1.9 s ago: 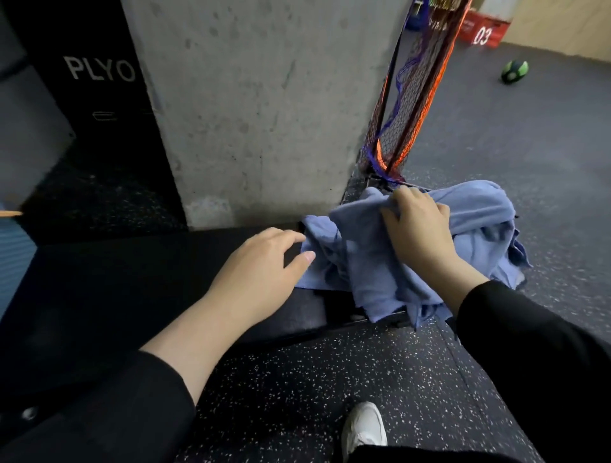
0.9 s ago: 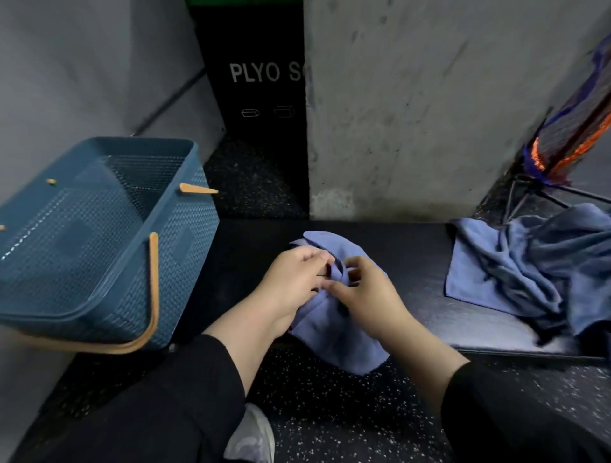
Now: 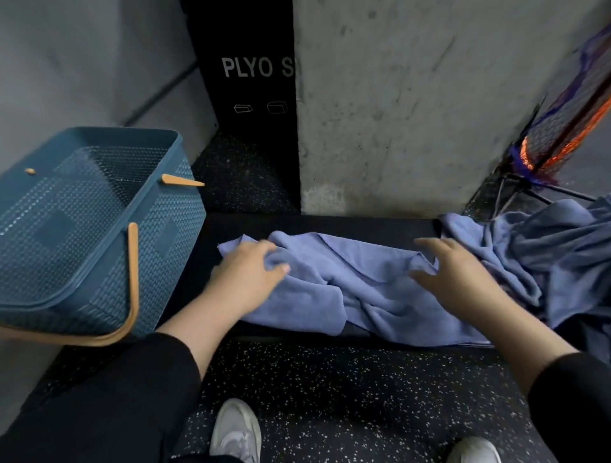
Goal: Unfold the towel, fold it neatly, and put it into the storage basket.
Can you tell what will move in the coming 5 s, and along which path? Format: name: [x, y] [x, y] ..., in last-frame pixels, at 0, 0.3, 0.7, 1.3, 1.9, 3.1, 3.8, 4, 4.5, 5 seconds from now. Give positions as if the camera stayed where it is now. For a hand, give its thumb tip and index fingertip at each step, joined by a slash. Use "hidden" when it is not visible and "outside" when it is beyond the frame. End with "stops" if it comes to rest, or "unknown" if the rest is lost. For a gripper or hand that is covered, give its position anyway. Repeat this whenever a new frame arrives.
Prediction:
blue microfiber towel: [348, 284] [340, 285] [350, 265] [328, 238] [287, 232] [372, 14] [366, 152] [357, 205] [352, 276] [349, 262]
left hand: [288, 262]/[277, 250] [275, 267]/[267, 273] [272, 206]/[273, 185] [327, 215]/[328, 214] [353, 231]/[341, 232] outside [287, 101]/[290, 132] [297, 192]/[297, 207] [286, 329]/[257, 333] [271, 256]/[274, 268]
right hand: [411, 275]/[415, 243] [375, 281]/[374, 263] [402, 232]/[406, 251] [400, 218]/[381, 216] [360, 193]/[374, 210] outside [447, 125]/[460, 146] [417, 227]/[439, 237] [419, 341]/[418, 340] [427, 266]/[439, 281]

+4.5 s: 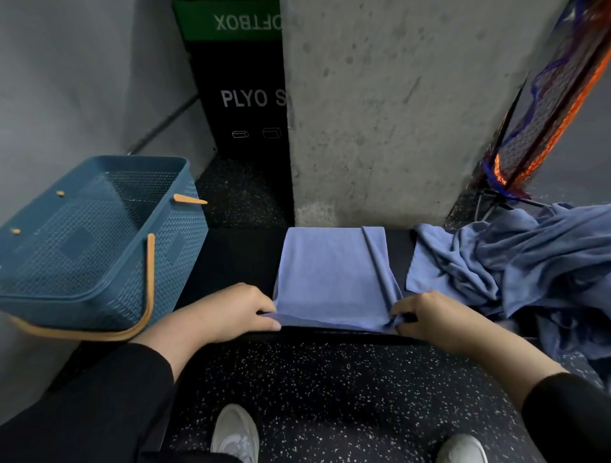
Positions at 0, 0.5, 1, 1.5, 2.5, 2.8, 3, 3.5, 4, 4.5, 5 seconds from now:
left hand: [279, 324]/[254, 327] [266, 263]/[269, 272] [268, 311]/[249, 314] [284, 316]/[271, 315] [270, 246]/[273, 232] [268, 247]/[274, 234] [271, 246]/[276, 234] [277, 344]/[280, 307] [266, 292]/[252, 306] [278, 235]/[272, 249] [285, 248]/[282, 252]
right hand: [393, 331]/[391, 329] [398, 267]/[408, 280] [384, 306]/[400, 310] [379, 283]/[379, 283] [373, 234]/[381, 242] [392, 231]/[400, 239] [392, 233]/[399, 229] [388, 355]/[381, 317] [395, 295]/[407, 307] [386, 230]/[397, 244] [367, 253]/[380, 264]

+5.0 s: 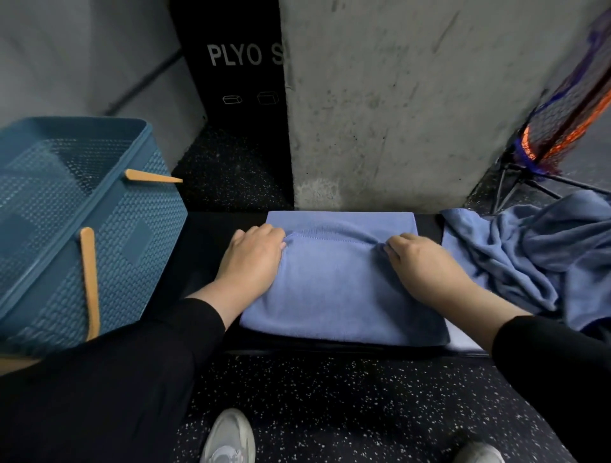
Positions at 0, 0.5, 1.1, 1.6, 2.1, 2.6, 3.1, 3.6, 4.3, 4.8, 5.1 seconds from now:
blue microfiber towel: [339, 279] [342, 302] [340, 267] [338, 313] [339, 308] [339, 308] [341, 300] [336, 273] [349, 226] [345, 266] [332, 244]
left hand: [282, 237]/[277, 243] [259, 278]/[258, 285] [281, 200]/[278, 212] [278, 262]/[273, 277] [257, 229]/[257, 241] [270, 233]/[271, 232] [259, 221]/[258, 222] [222, 176]/[226, 181] [167, 104]/[163, 114] [221, 120]/[215, 131] [244, 148]/[243, 153]
right hand: [385, 245]/[401, 259] [413, 278]/[429, 297] [398, 216]/[406, 233] [396, 270]/[410, 289] [416, 235]/[424, 256] [399, 243]/[406, 236] [407, 225]/[417, 229] [467, 173]/[463, 174] [549, 88]/[525, 90] [472, 120]/[456, 132] [417, 147]/[414, 154]

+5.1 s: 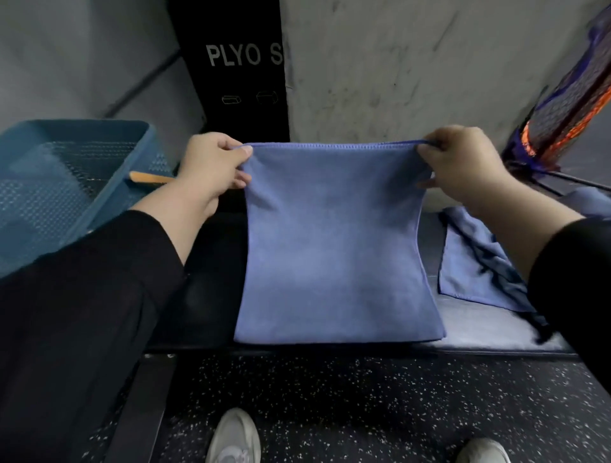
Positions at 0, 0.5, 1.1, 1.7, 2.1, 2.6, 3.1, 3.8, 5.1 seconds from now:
blue microfiber towel: [336, 243] [335, 275] [331, 296] [335, 286] [338, 278] [337, 282] [337, 281] [336, 277] [344, 277]
left hand: [248, 149]/[247, 155] [251, 223]/[249, 222] [237, 325]/[232, 325] [253, 301]/[250, 304] [249, 269]/[246, 272] [250, 318]/[244, 320] [282, 321]/[287, 299] [291, 274]/[288, 250] [333, 368]/[323, 314]
right hand: [420, 147]/[417, 153] [416, 212]/[416, 210] [428, 327]/[428, 322] [416, 309]/[421, 306] [428, 269]/[426, 269] [437, 325]/[434, 319] [408, 312]/[405, 308] [397, 298]/[396, 299] [397, 320]/[395, 316]

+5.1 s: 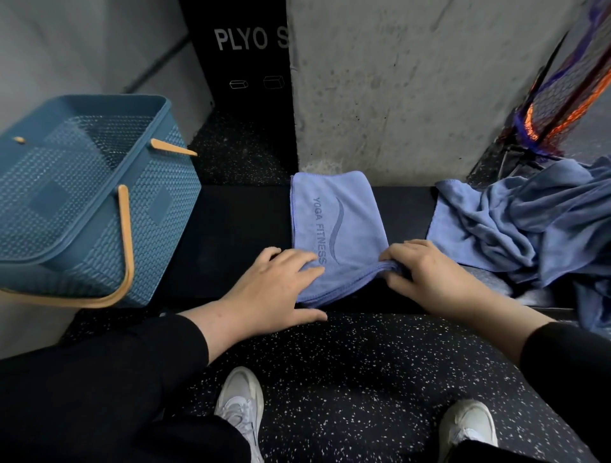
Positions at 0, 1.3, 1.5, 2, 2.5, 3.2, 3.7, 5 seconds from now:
blue microfiber towel: [338, 237] [348, 236] [346, 230] [347, 230] [342, 231] [343, 226] [341, 229] [304, 189]
left hand: [325, 312]/[319, 271] [305, 209]/[304, 199] [302, 194]/[301, 189] [327, 230]/[329, 215] [323, 230]/[322, 204] [317, 254]/[323, 227] [308, 228]/[301, 223] [312, 182]/[310, 174]
right hand: [383, 273]/[382, 270] [388, 209]/[381, 208] [375, 196]/[376, 190] [363, 197]/[364, 193] [352, 230]/[349, 204] [378, 240]/[369, 225] [365, 230]/[379, 224] [325, 166]/[317, 110]

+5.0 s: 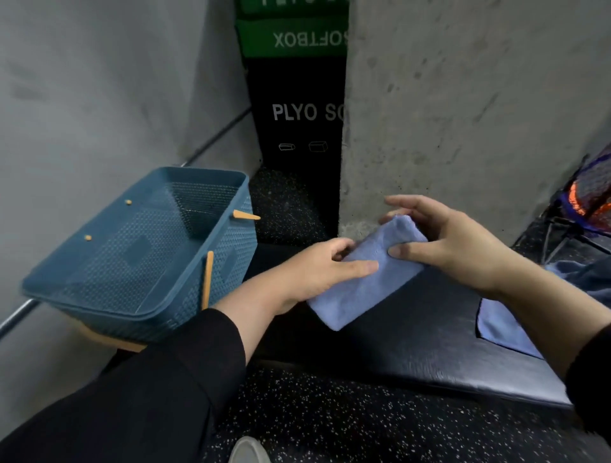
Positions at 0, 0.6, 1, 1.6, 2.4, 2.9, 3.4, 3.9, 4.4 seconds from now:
blue microfiber towel: [370, 272] [183, 185] [89, 187] [151, 298] [157, 311] [132, 305] [132, 305] [132, 305] hidden
left hand: [378, 265]/[371, 254] [193, 148]/[206, 179] outside [40, 268]/[41, 234] [51, 261]/[59, 236] [50, 257]/[59, 233] [47, 229]/[51, 205] [321, 194]/[324, 175] [488, 306]/[478, 291]
right hand: [391, 252]/[385, 204] [216, 181]/[214, 191] [109, 178]/[123, 181] [155, 293]/[166, 292] [148, 307]/[156, 305] [129, 289]/[120, 279] [123, 287]/[109, 283] [392, 205]/[380, 207] [555, 331]/[551, 312]

